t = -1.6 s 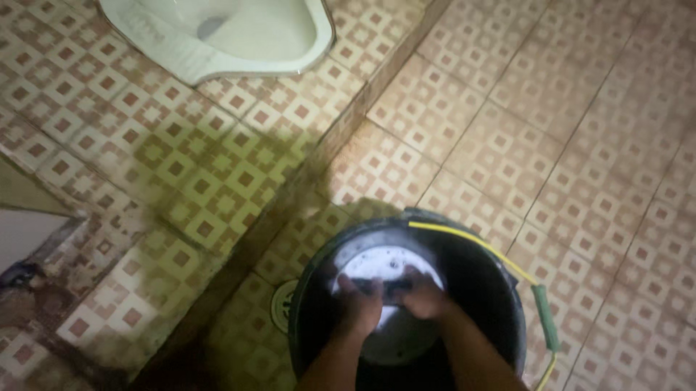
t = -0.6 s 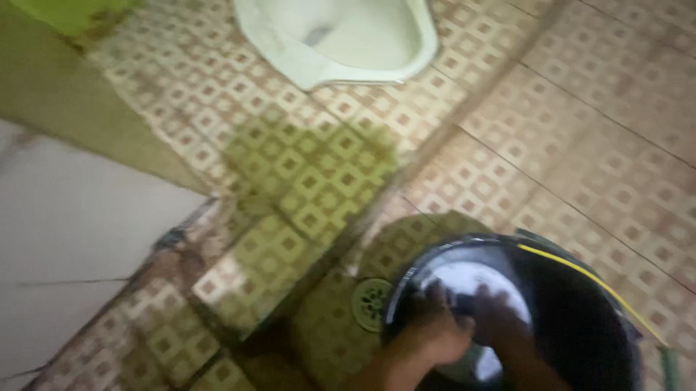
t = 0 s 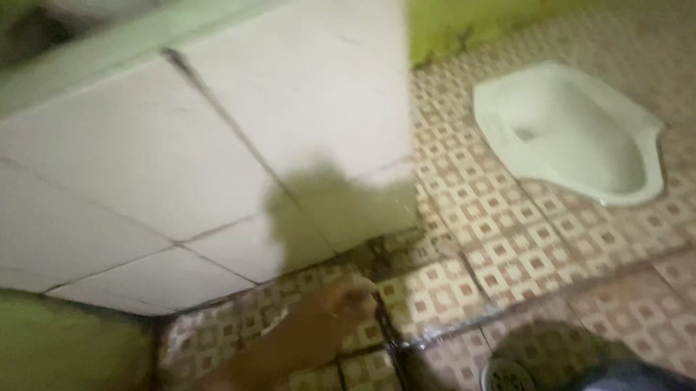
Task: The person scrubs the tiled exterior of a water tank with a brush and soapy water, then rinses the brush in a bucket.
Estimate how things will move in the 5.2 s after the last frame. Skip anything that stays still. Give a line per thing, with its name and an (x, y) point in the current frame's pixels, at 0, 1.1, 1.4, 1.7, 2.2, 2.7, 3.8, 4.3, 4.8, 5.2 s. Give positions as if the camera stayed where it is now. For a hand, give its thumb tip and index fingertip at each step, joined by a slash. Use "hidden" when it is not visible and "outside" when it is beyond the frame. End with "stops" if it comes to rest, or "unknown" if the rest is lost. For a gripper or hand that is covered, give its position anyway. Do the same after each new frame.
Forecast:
black scrub brush with white bristles: hidden (146, 80) (153, 74) (159, 76) (228, 164) (313, 124) (330, 152) (329, 163) (332, 177) (346, 231)
left hand: (368, 308)/(370, 297) (27, 131)/(5, 96) (38, 128)/(25, 107) (26, 122)/(13, 99) (93, 127)/(64, 91) (145, 128)/(94, 86) (254, 125)/(222, 62) (255, 127)/(221, 72) (256, 127)/(218, 79) (259, 127)/(220, 80)
right hand: (470, 293)/(483, 271) (142, 128)/(192, 83) (145, 108)/(184, 52) (140, 114)/(189, 98) (208, 178)/(250, 137) (298, 149)/(334, 121) (307, 170)/(347, 163) (309, 187)/(343, 177) (314, 203)/(345, 194) (333, 241)/(350, 230)

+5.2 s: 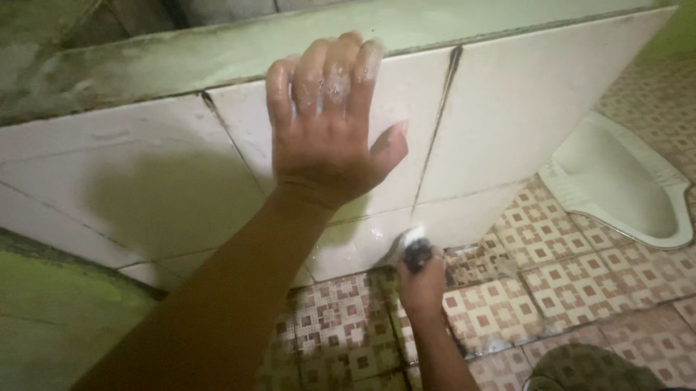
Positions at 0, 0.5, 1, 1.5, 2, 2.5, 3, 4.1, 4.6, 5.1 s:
black scrub brush with white bristles: (415, 251) (403, 257) (438, 159) (459, 125) (426, 170) (409, 228) (424, 198) (448, 128) (433, 94) (306, 112)
left hand: (388, 124)/(361, 51) (382, 122)/(354, 49) (386, 120)/(354, 45) (384, 119)/(355, 42) (384, 122)/(357, 36) (386, 125)/(359, 40) (385, 123)/(359, 36) (206, 119)/(192, 38) (173, 115)/(146, 40) (163, 129)/(146, 56)
right hand: (399, 262)/(419, 250) (386, 265)/(402, 254) (404, 191)/(453, 165) (421, 158)/(476, 125) (397, 193)/(435, 167) (396, 240)/(425, 217) (402, 211)/(436, 196) (406, 156)/(459, 140) (377, 143)/(429, 130) (263, 161)/(344, 113)

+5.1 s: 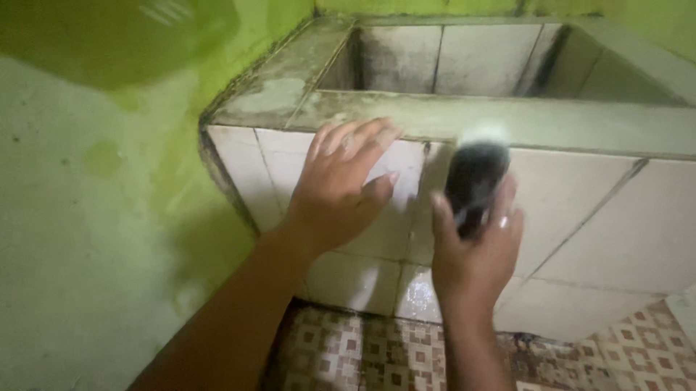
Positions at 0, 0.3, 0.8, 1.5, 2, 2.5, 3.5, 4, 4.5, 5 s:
black scrub brush with white bristles: (475, 179) (427, 255) (425, 238) (420, 233) (454, 187) (427, 148) (587, 198) (648, 205) (592, 201) (526, 232)
left hand: (390, 177)/(392, 131) (390, 182)/(385, 132) (387, 164)/(383, 129) (392, 169)/(382, 130) (397, 176)/(387, 126) (397, 170)/(385, 120) (389, 167)/(375, 125) (393, 167)/(377, 123) (402, 175)/(377, 125) (424, 199)/(384, 126)
right hand: (432, 208)/(505, 186) (407, 261)/(454, 244) (401, 256)/(452, 234) (400, 248)/(456, 216) (419, 208)/(493, 180) (407, 189)/(471, 144) (534, 206)/(622, 202) (578, 211)/(641, 208) (529, 208)/(588, 206) (482, 243)/(526, 232)

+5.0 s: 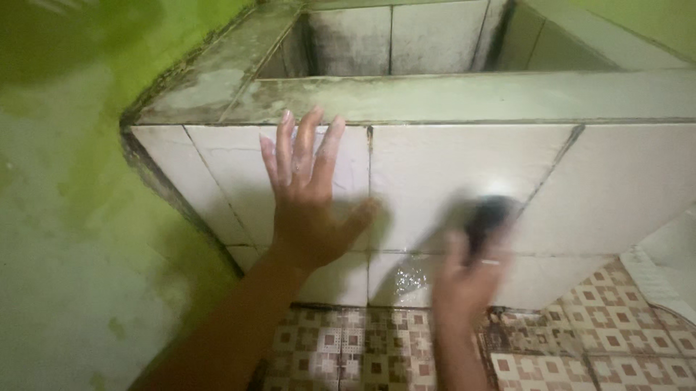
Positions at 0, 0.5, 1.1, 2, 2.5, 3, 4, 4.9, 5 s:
black scrub brush with white bristles: (488, 222) (390, 231) (400, 249) (482, 262) (413, 263) (394, 276) (479, 303) (413, 291) (365, 291)
left hand: (381, 199)/(335, 123) (385, 204)/(337, 130) (382, 202)/(338, 133) (378, 200)/(345, 136) stops
right hand: (446, 236)/(489, 221) (378, 254)/(414, 237) (391, 269)/(436, 247) (450, 266)/(499, 261) (401, 279)/(436, 256) (384, 291)/(416, 264) (450, 303)/(496, 297) (393, 297)/(421, 278) (359, 299)/(380, 273)

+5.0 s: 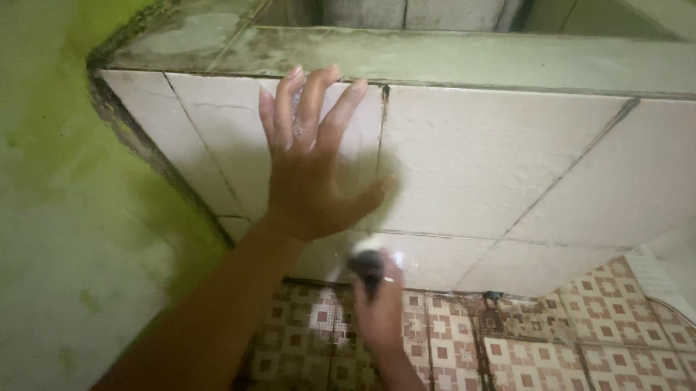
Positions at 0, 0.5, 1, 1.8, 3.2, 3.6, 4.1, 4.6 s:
black scrub brush with white bristles: (369, 266) (382, 253) (412, 164) (374, 227) (391, 217) (401, 277) (407, 280) (377, 283)
left hand: (395, 179)/(359, 89) (378, 163)/(357, 88) (349, 129)/(367, 87) (344, 127)/(366, 88) (388, 157)/(370, 90) (383, 156)/(366, 93) (388, 157)/(369, 94) (391, 159)/(372, 98)
right hand: (362, 274)/(385, 249) (366, 262)/(404, 229) (379, 195)/(455, 155) (361, 244)/(409, 195) (366, 233)/(415, 205) (377, 277)/(421, 271) (387, 289)/(421, 275) (370, 295)/(386, 283)

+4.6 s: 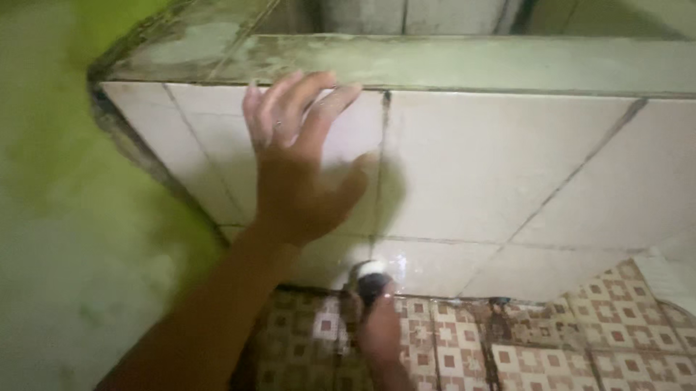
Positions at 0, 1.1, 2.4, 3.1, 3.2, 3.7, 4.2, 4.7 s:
black scrub brush with white bristles: (372, 283) (488, 282) (538, 183) (514, 195) (473, 239) (529, 213) (565, 200) (537, 213)
left hand: (369, 156)/(348, 95) (367, 162)/(346, 94) (398, 143)/(364, 62) (411, 154)/(383, 65) (409, 154)/(382, 68) (422, 168)/(394, 66) (413, 167)/(397, 73) (418, 163)/(401, 71)
right hand: (365, 296)/(381, 284) (456, 283)/(495, 276) (500, 201)/(586, 180) (483, 215)/(550, 197) (458, 246)/(510, 227) (496, 225)/(565, 214) (526, 220)/(600, 199) (500, 234)/(545, 221)

